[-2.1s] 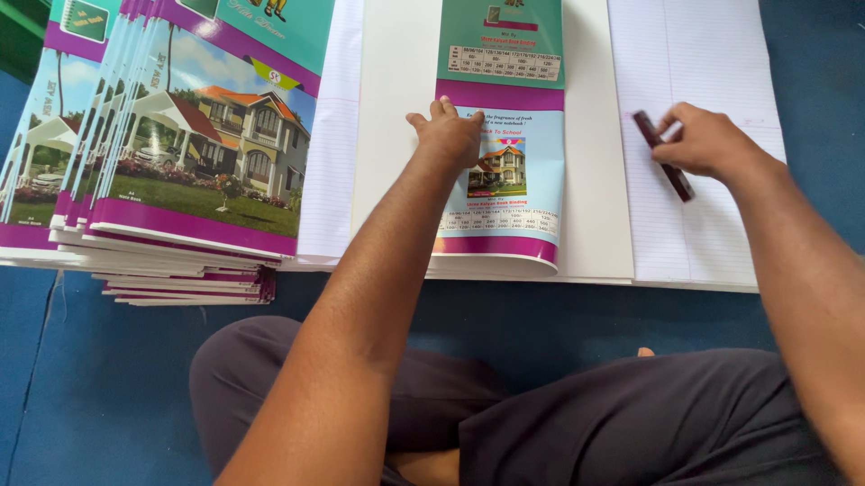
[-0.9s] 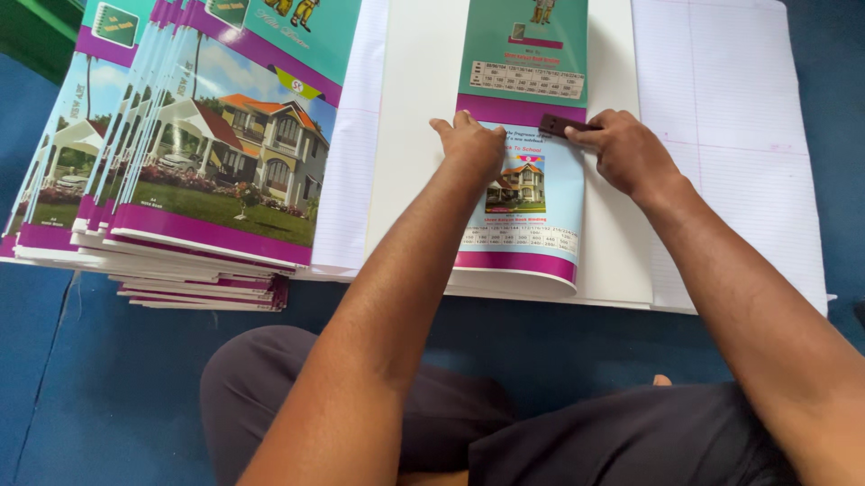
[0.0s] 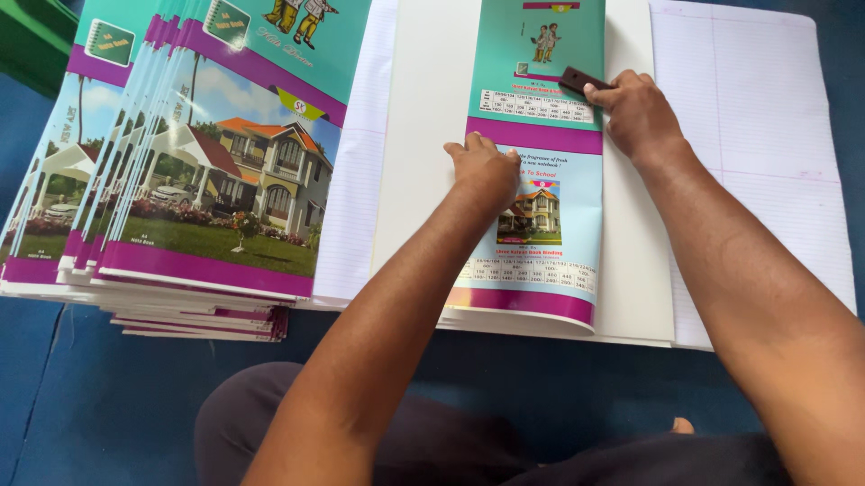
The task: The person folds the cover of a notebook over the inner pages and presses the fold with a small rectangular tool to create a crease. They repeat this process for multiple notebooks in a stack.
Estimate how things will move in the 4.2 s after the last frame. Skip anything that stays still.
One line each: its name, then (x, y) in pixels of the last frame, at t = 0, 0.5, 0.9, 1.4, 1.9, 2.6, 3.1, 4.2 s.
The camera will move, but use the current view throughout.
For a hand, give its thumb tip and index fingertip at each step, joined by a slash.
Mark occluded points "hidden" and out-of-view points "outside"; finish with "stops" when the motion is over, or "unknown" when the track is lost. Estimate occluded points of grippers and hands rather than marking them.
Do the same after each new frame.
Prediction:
dark brown rectangular creasing tool: (595, 88) (602, 64) (606, 48) (610, 28) (609, 34) (596, 77) (586, 104) (575, 136)
printed notebook cover, white inside: (534, 136) (538, 149) (540, 161) (542, 173) (539, 171) (531, 149) (524, 132) (521, 114)
left hand: (510, 176)/(508, 151) (511, 196)/(509, 173) (509, 214)/(511, 180) (508, 231)/(513, 188) (501, 230)/(510, 188) (491, 193)/(507, 164) (487, 172)/(504, 144) (491, 160)/(500, 129)
right hand: (596, 99)/(586, 98) (599, 69)/(600, 76) (605, 53)/(603, 59) (615, 40)/(609, 32) (625, 60)/(615, 32) (618, 96)/(601, 75) (605, 118)/(590, 99) (601, 150)/(573, 125)

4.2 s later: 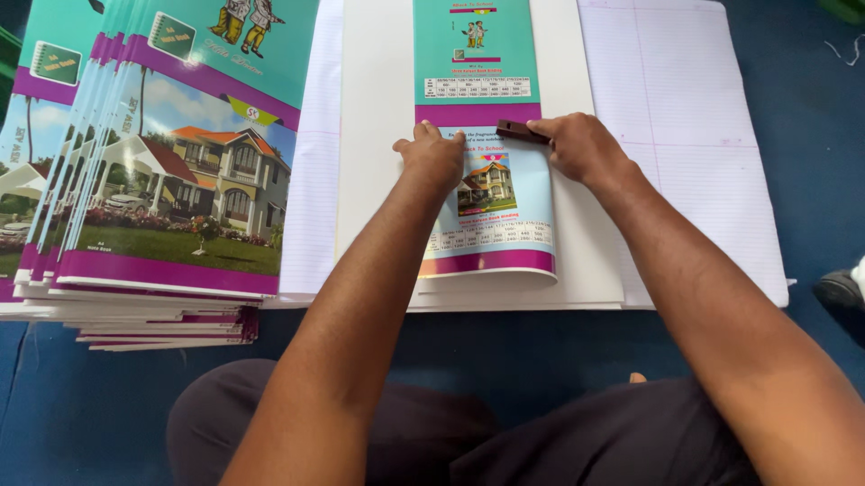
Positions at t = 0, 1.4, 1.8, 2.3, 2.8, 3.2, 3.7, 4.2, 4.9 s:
dark brown rectangular creasing tool: (531, 134) (539, 204) (538, 224) (538, 250) (535, 254) (530, 253) (604, 186) (634, 190) (649, 205)
printed notebook cover, white inside: (478, 116) (476, 107) (475, 106) (475, 104) (471, 96) (465, 91) (450, 92) (439, 95) (438, 97)
left hand: (454, 163)/(460, 132) (463, 164)/(459, 121) (455, 154)/(455, 120) (449, 150)/(452, 120) (441, 159)/(448, 131) (483, 192)/(477, 166) (468, 193)/(455, 162) (486, 200)/(437, 164) (482, 200)/(463, 167)
right hand: (557, 145)/(528, 123) (560, 208)/(531, 190) (554, 220)/(531, 211) (554, 246)/(531, 238) (547, 246)/(526, 238) (547, 241)/(520, 230) (603, 193)/(593, 165) (625, 190)/(625, 183) (555, 197)/(575, 181)

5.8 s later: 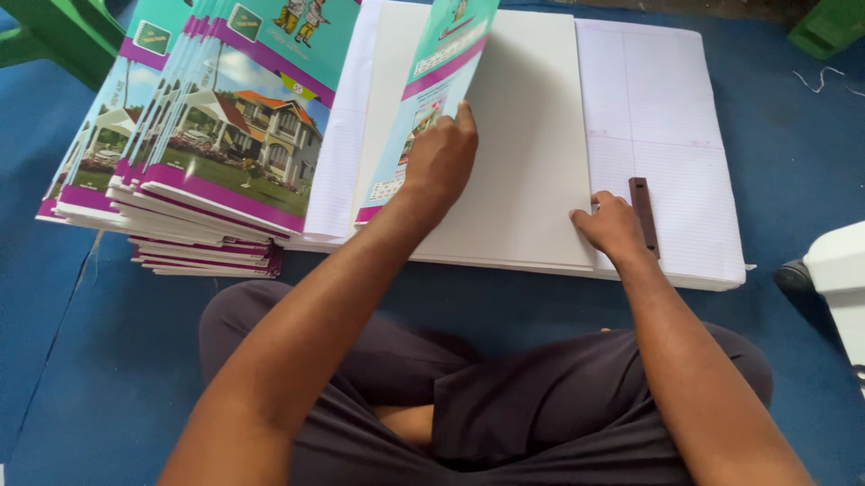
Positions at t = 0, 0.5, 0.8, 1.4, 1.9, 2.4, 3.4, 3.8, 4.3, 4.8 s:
printed notebook cover, white inside: (435, 84) (402, 83) (374, 74) (307, 61) (291, 62) stops
printed notebook cover, white inside: (476, 128) (476, 128) (476, 128) (476, 128) (476, 128) (476, 128) (485, 127) (484, 120) (483, 103) (498, 117)
left hand: (452, 140)/(460, 101) (390, 105)/(394, 57) (337, 87)/(338, 40) (257, 101)/(261, 78) (216, 106)/(217, 76) (226, 115)/(219, 87) (403, 209)/(370, 189) (399, 206)/(368, 188) (372, 170)/(371, 172) (390, 186)/(381, 179)
right hand: (574, 214)/(595, 201) (575, 211)/(597, 199) (575, 211)/(597, 199) (581, 213)/(603, 201) (587, 218)/(610, 206) (592, 220)/(613, 212) (595, 212)/(615, 204) (596, 197)/(594, 194) (605, 191)/(602, 183) (618, 191)/(619, 173)

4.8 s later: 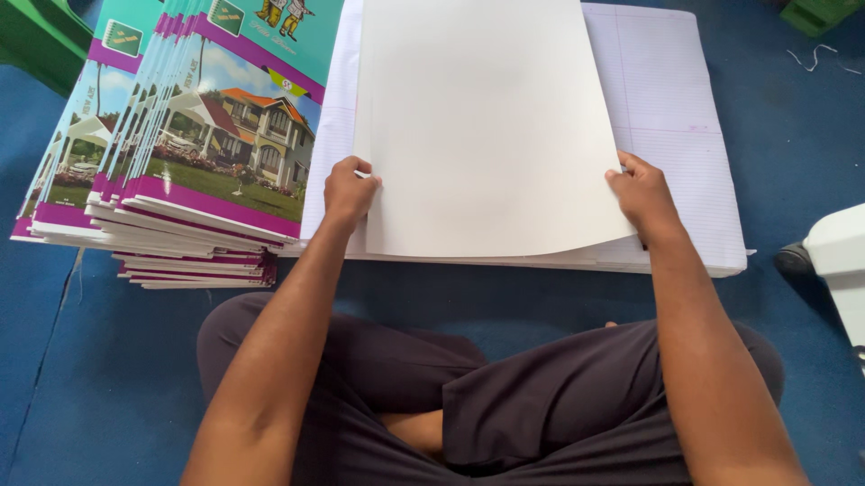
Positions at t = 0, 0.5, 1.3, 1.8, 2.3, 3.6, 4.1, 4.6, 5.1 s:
printed notebook cover, white inside: (485, 105) (513, 106) (539, 110) (554, 102) (524, 85) (503, 89) (499, 99) stops
left hand: (378, 179)/(368, 172) (413, 179)/(401, 168) (429, 185)/(417, 180) (441, 187)/(451, 168) (463, 136)/(461, 162) (456, 152)/(453, 166) (450, 174)/(423, 156) (444, 175)/(427, 160) (438, 174)/(430, 165)
right hand: (609, 175)/(608, 156) (628, 144)/(619, 127) (573, 161)/(581, 126) (539, 188)/(541, 149) (493, 208)/(494, 170) (514, 129)/(537, 94) (504, 141)/(526, 104) (502, 146)/(524, 108) (500, 147)/(522, 109)

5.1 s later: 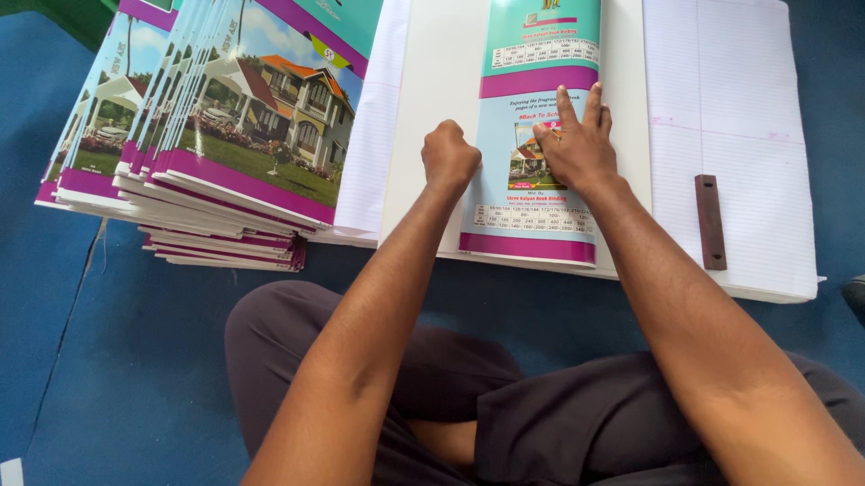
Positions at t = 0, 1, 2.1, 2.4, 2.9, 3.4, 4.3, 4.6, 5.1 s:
dark brown rectangular creasing tool: (711, 223) (711, 223) (711, 223) (711, 223) (711, 223) (711, 223) (711, 223) (709, 224) (719, 152)
printed notebook cover, white inside: (539, 82) (536, 91) (530, 119) (528, 118) (525, 119) (528, 116) (518, 108) stops
left hand: (467, 153)/(460, 143) (489, 169)/(492, 142) (485, 198)/(512, 130) (482, 200)/(508, 132) (482, 200)/(507, 131) (483, 196)/(507, 128) (469, 187)/(497, 120) stops
right hand: (535, 129)/(562, 89) (544, 117)/(554, 96) (536, 141)/(557, 100) (533, 141)/(567, 93) (533, 139)/(571, 99) (578, 123)/(587, 105) (665, 201)/(696, 213) (676, 234)/(686, 239) (676, 182)/(681, 159)

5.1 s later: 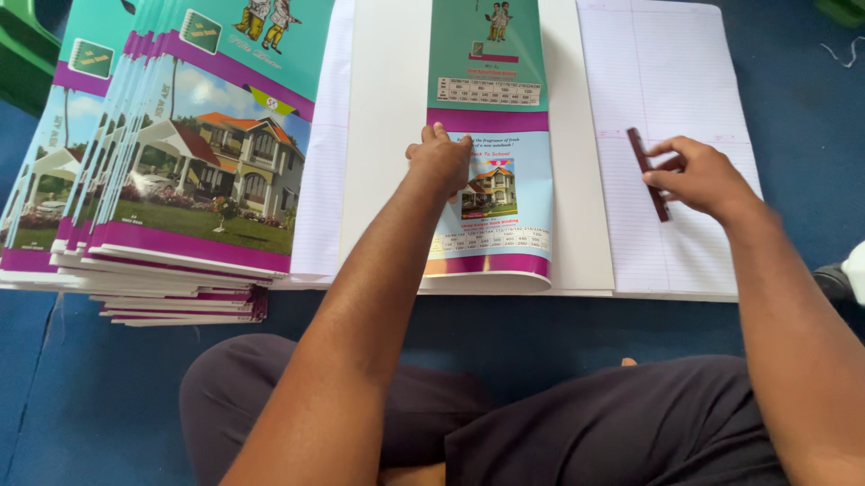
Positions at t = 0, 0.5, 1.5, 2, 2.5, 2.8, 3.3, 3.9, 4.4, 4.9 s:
dark brown rectangular creasing tool: (647, 174) (550, 148) (543, 121) (546, 85) (546, 58) (549, 42) (551, 26) (545, 61) (546, 99) (545, 127)
printed notebook cover, white inside: (488, 120) (490, 123) (495, 134) (503, 148) (505, 161) (507, 169) (509, 178) (503, 164) (495, 146) (486, 132)
left hand: (450, 200)/(470, 135) (452, 201)/(471, 137) (466, 207)/(473, 147) (479, 200)/(478, 162) (488, 232)/(480, 176) (481, 229)/(479, 181) (481, 239)/(482, 187) (478, 220)/(476, 174) (466, 190)/(474, 157) (444, 211)/(466, 147)
right hand: (646, 178)/(649, 155) (569, 163)/(550, 141) (564, 134)/(541, 131) (561, 100)/(548, 102) (554, 67)/(554, 73) (556, 54)/(555, 55) (574, 52)/(558, 30) (574, 85)/(555, 64) (570, 115)/(551, 93) (561, 141)/(540, 120)

